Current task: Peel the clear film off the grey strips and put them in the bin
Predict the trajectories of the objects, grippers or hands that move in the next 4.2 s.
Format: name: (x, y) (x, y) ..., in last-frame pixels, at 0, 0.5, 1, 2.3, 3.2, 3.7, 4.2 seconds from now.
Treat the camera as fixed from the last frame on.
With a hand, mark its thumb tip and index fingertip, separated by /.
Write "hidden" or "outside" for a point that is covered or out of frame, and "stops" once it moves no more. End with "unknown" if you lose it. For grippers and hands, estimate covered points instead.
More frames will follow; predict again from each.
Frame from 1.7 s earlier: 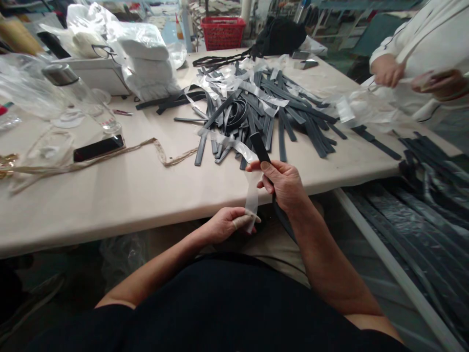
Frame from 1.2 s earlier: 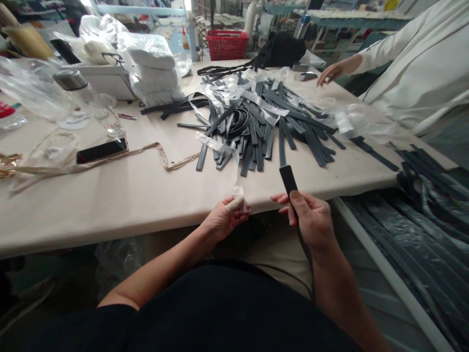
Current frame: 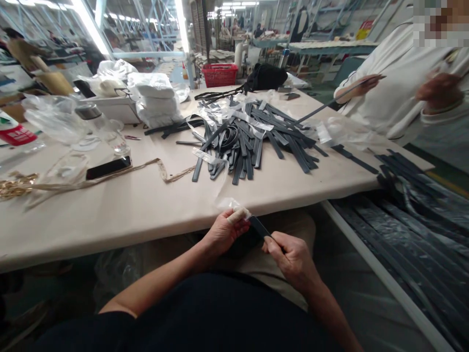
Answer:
long grey strip: (262, 231) (255, 234) (249, 242) (251, 235) (243, 245) (245, 248) (232, 216)
clear plastic film sleeve: (230, 203) (224, 208) (229, 207) (223, 209) (213, 219) (214, 217) (209, 178)
left hand: (247, 212)/(244, 213) (245, 220)/(245, 222) (235, 217)/(242, 217) (241, 223)/(244, 225) (234, 237)/(237, 236) (241, 246)/(245, 242) (207, 174)/(205, 159)
right hand: (266, 239)/(269, 256) (256, 239)/(259, 256) (254, 247)/(257, 268) (252, 239)/(254, 258) (258, 260)/(258, 273) (266, 270)/(266, 285) (251, 249)/(242, 249)

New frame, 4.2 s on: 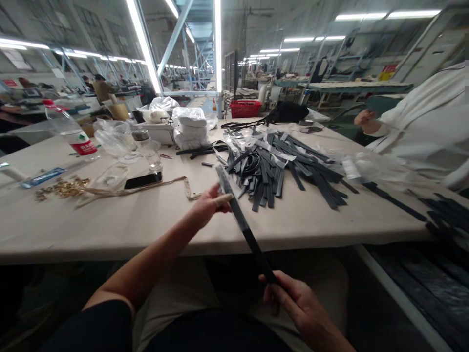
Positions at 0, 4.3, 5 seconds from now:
long grey strip: (254, 246) (299, 311) (292, 317)
clear plastic film sleeve: (233, 203) (272, 284) (271, 230)
left hand: (234, 199)/(231, 184) (262, 246)/(263, 244) (256, 241)/(263, 243)

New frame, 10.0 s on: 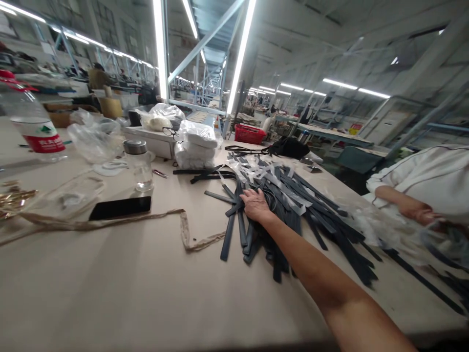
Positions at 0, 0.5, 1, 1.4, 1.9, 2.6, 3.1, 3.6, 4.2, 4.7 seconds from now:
long grey strip: hidden hidden (384, 290) (380, 283) (385, 287) (401, 305) (403, 341) outside outside outside
clear plastic film sleeve: hidden hidden hidden hidden (248, 176) (283, 205) (281, 257) (284, 245) (291, 254) (297, 260)

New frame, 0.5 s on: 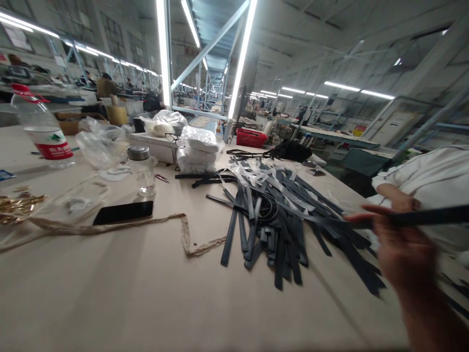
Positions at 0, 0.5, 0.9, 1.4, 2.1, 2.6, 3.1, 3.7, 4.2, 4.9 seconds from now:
long grey strip: hidden (392, 299) (388, 291) (393, 296) (410, 315) outside outside outside outside outside
clear plastic film sleeve: hidden hidden hidden (250, 180) (283, 209) (281, 263) (284, 250) (291, 260) (298, 266) (279, 256)

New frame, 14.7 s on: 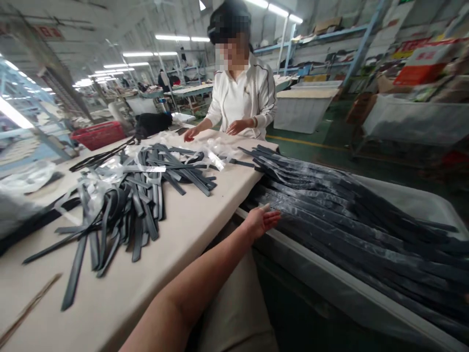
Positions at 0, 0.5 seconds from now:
left hand: (268, 207)/(275, 209) (214, 273)/(224, 266)

